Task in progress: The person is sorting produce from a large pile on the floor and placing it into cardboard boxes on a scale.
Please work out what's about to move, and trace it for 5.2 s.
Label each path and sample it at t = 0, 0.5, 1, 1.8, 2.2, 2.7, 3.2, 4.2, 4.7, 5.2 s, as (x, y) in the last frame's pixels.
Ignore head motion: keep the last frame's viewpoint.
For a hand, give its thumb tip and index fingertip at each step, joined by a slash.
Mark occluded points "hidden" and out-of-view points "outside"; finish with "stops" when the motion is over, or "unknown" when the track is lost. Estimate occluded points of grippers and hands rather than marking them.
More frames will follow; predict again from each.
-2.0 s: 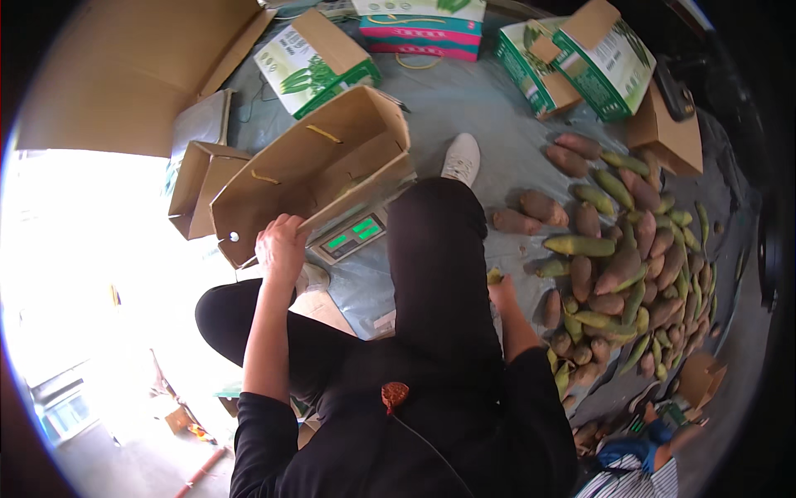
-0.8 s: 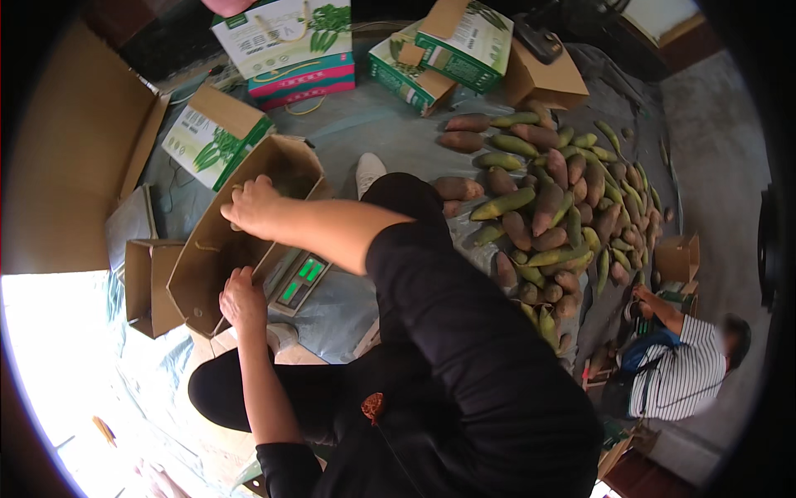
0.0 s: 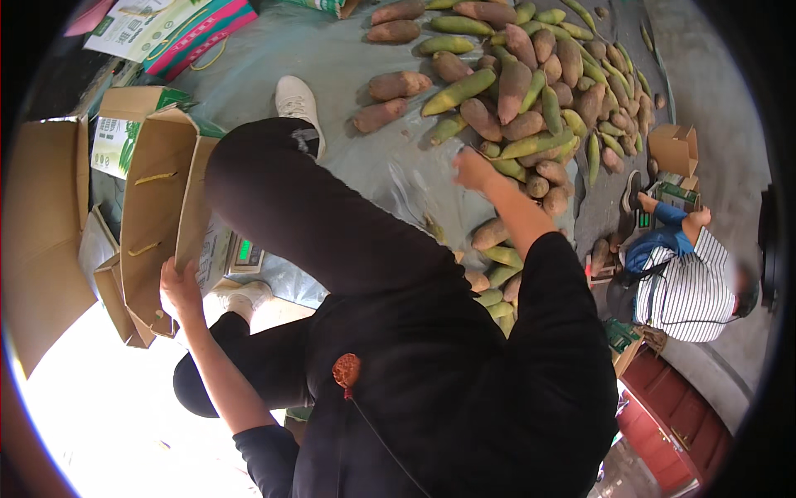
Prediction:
green radish: (434, 230) (434, 230) (429, 235) (158, 78) hidden hidden hidden (190, 220) stops
green radish: hidden hidden hidden hidden hidden hidden (440, 238) hidden hidden (286, 26)
left hand: (190, 263)/(181, 260) (188, 261)/(180, 258) (185, 270)/(177, 264) (201, 263)/(193, 257) (198, 260)/(193, 256) (191, 265)/(182, 259) (185, 265)/(176, 261) (195, 277)/(187, 273) (204, 264)/(200, 262) (205, 260)/(202, 258)
right hand: (452, 181)/(457, 165) (439, 227)/(441, 217) (425, 246)/(428, 230) (175, 75)/(152, 26) (163, 241)/(150, 235) (201, 125)/(189, 98) (446, 209)/(449, 199) (426, 243)/(430, 241) (457, 179)/(456, 176) (311, 9)/outside

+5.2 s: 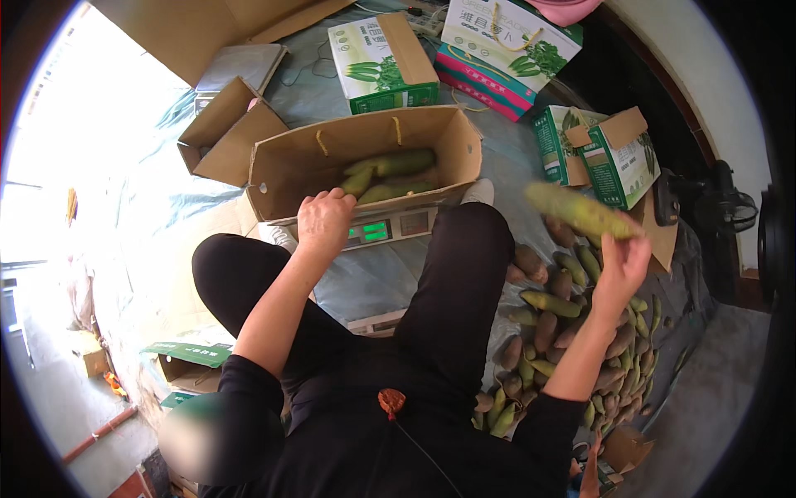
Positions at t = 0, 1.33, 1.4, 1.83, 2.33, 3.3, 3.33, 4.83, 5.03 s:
green radish: (582, 212) hidden hidden hidden (417, 188) stops
reddish-brown sweet potato: (515, 273) (515, 273) (515, 273) (508, 266) (502, 269) (433, 141) (420, 141) (339, 175) (339, 175)
left hand: (349, 215)/(349, 210) (323, 206)/(321, 196) (337, 207)/(336, 197) (334, 210)/(334, 201) (340, 215)/(340, 209) (350, 213)/(349, 210) (352, 212)/(351, 210) (335, 209)/(334, 200) (320, 210)/(320, 202)
right hand: (606, 234)/(622, 220) (465, 343)/(468, 345) (472, 347)/(477, 347) (501, 270)/(504, 261) (493, 271)/(492, 265) (439, 162)/(451, 109) (417, 161)/(428, 107) (501, 307)/(505, 309) (503, 311)/(507, 315)

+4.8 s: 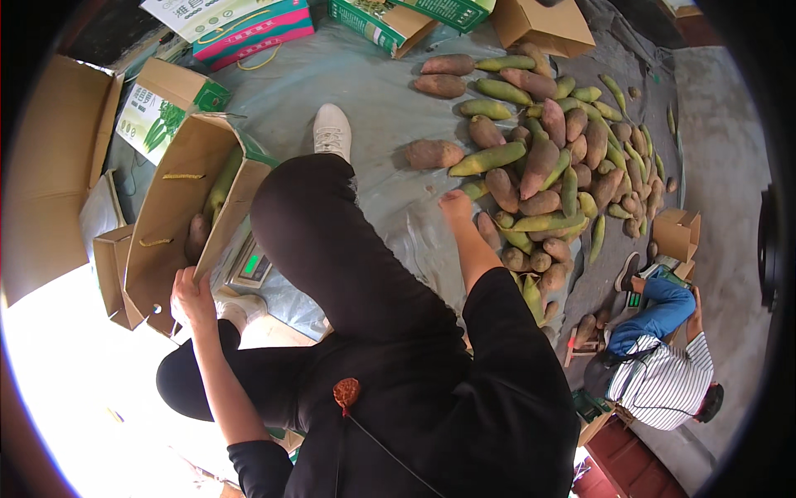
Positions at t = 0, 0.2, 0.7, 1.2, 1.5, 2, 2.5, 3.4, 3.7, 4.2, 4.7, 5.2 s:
short green radish: (474, 189) (460, 190) (479, 193) (435, 182) (381, 101) (191, 162) (226, 182) stops
plump reddish-brown sweet potato: (433, 154) (433, 154) (433, 154) (433, 154) (433, 154) (433, 154) (433, 154) (427, 156) (434, 157) (420, 119) (165, 147) (173, 262)
right hand: (439, 198)/(446, 196) (447, 199)/(456, 199) (465, 192)/(466, 197) (430, 211)/(433, 209) (392, 145)/(385, 119) (208, 173)/(185, 135) (412, 193)/(413, 182) (440, 151)/(439, 165) (443, 141)/(442, 156) (414, 121)/(426, 116) (186, 168)/(156, 114) (183, 258)/(168, 242)

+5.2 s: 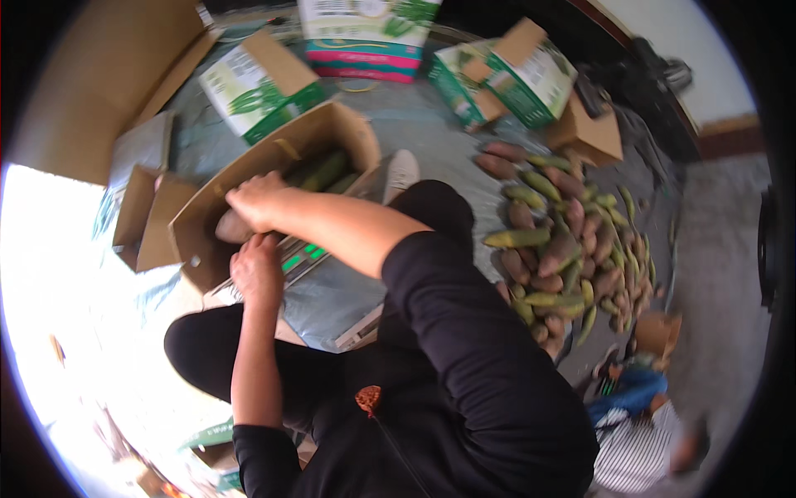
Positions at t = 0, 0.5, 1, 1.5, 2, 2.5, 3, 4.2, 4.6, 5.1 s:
plump reddish-brown sweet potato: (239, 222) (275, 217) stops
slender green radish: (574, 275) (574, 275) (574, 275) (571, 274) (569, 274) (563, 279) (502, 159) (325, 177) stops
left hand: (274, 250)/(272, 248) (269, 252)/(263, 244) (263, 250)/(259, 241) (254, 251)/(249, 243) (256, 254)/(254, 246) (273, 255)/(269, 248) (278, 249)/(276, 246) (272, 254)/(266, 240) (252, 264)/(246, 232) (222, 279)/(219, 254)
right hand: (252, 223)/(241, 201) (346, 119)/(347, 93) (525, 270)/(527, 266) (560, 286)/(573, 288) (556, 284)/(564, 292) (561, 286)/(556, 287) (533, 196)/(520, 179) (471, 289)/(469, 291) (468, 322)/(465, 320) (464, 316)/(464, 315)

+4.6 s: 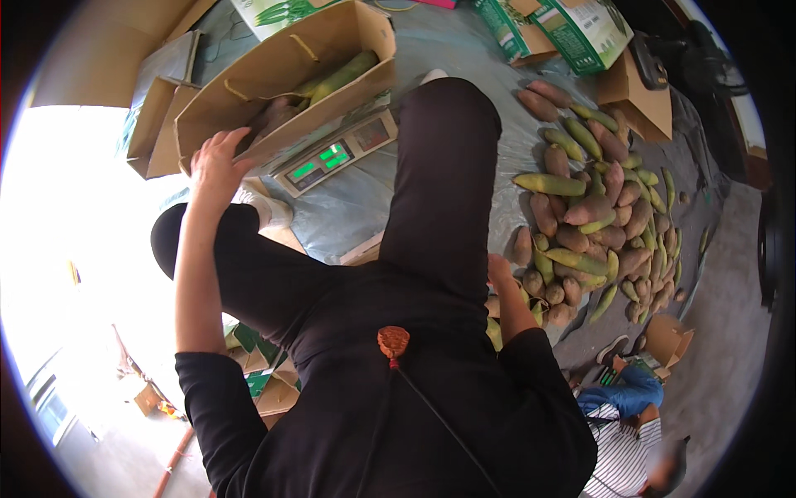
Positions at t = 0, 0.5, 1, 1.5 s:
left hand: (248, 161)/(245, 129) (218, 179)/(218, 154) (212, 181)/(213, 161) (220, 176)/(222, 159)
right hand: (481, 260)/(479, 259) (479, 254)/(478, 253) (520, 250)/(519, 249) (544, 250)/(537, 248)

